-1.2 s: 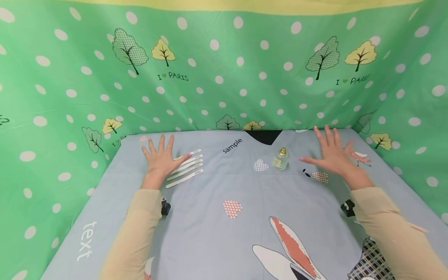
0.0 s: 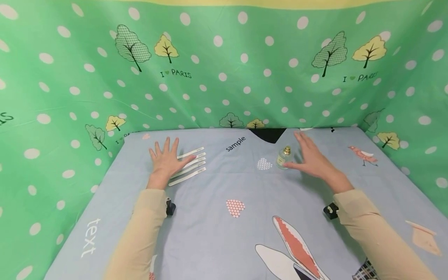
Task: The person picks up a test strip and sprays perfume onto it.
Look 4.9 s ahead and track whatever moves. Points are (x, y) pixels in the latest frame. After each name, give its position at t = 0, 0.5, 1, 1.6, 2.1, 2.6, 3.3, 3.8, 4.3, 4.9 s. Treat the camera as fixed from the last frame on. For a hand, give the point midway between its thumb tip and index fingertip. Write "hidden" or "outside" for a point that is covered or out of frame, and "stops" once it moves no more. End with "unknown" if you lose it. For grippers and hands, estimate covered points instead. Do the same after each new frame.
right hand: (289, 147) (282, 150) (280, 149) (282, 149) (284, 153) stops

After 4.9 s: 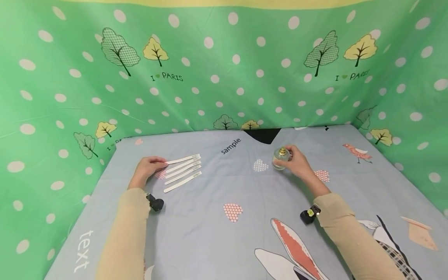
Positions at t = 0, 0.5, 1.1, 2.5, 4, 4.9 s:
glass perfume bottle: (281, 158) (282, 158) (282, 158) (280, 144) (259, 149) (268, 146)
white paper test strip: (183, 159) (179, 154) (177, 143) (205, 134) (223, 139) (219, 139)
left hand: (162, 164) (159, 161) (158, 153) (182, 143) (200, 147) (197, 147)
right hand: (278, 155) (278, 156) (279, 155) (280, 137) (249, 145) (259, 142)

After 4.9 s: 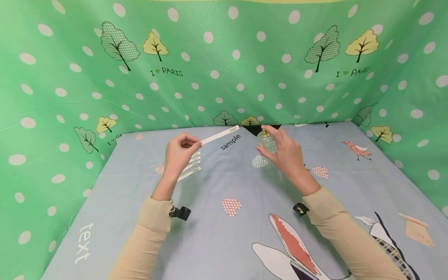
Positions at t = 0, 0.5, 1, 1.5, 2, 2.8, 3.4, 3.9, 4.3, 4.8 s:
white paper test strip: (218, 135) (212, 136) (203, 134) (190, 130) (181, 130) (177, 146) (165, 154) stops
white paper test strip: (194, 155) (194, 155) (194, 155) (194, 155) (194, 155) (194, 155) (194, 155) (177, 161) (172, 148) (182, 141)
left hand: (196, 142) (190, 141) (182, 140) (170, 138) (162, 139) (156, 150) (160, 168) (161, 172) (161, 163) (174, 149)
right hand: (258, 138) (263, 139) (264, 140) (264, 140) (264, 141) (264, 142) (265, 145) (264, 145) (261, 143) (256, 145)

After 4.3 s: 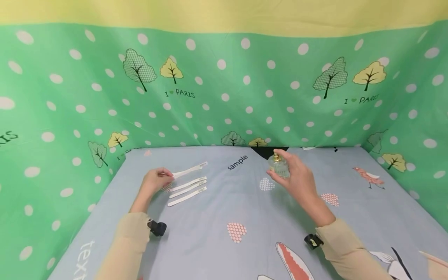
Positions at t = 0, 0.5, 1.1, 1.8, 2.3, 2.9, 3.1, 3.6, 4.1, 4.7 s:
glass perfume bottle: (279, 166) (274, 170) (270, 166) (269, 164) (276, 161) (279, 163) (279, 163) (281, 163) stops
white paper test strip: (190, 170) (204, 160) (225, 155) (232, 154) (231, 155) (215, 157) (210, 157) (199, 158) (190, 161) (186, 167)
left hand: (168, 179) (182, 166) (203, 160) (210, 160) (208, 160) (193, 161) (188, 161) (177, 163) (169, 167) (166, 174)
right hand: (270, 163) (265, 165) (260, 161) (260, 160) (268, 158) (271, 160) (271, 160) (273, 160) stops

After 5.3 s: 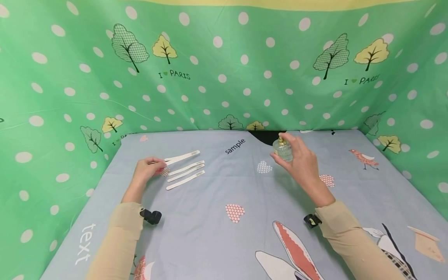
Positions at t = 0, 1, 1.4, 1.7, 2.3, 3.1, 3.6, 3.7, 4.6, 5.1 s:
glass perfume bottle: (282, 149) (281, 148) (282, 149) (281, 149) (282, 149) (282, 149) (283, 152) (284, 152) (276, 155) (271, 155)
white paper test strip: (186, 168) (186, 168) (186, 168) (186, 168) (186, 168) (186, 166) (186, 169) (186, 167) (202, 151) (218, 150)
left hand: (161, 165) (158, 169) (155, 168) (156, 167) (161, 168) (165, 174) (165, 177) (165, 176) (182, 162) (196, 158)
right hand: (275, 146) (274, 147) (275, 147) (274, 147) (274, 147) (275, 148) (275, 149) (275, 149) (268, 152) (262, 151)

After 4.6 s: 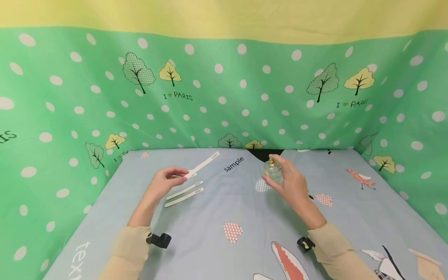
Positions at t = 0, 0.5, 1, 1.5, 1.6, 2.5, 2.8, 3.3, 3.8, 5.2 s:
white paper test strip: (202, 165) (216, 163) (227, 163) (233, 165) (230, 165) (201, 165) (192, 165) (183, 172) (179, 179) (177, 185)
left hand: (183, 177) (197, 173) (207, 172) (213, 174) (209, 175) (179, 172) (170, 172) (163, 179) (162, 187) (157, 190)

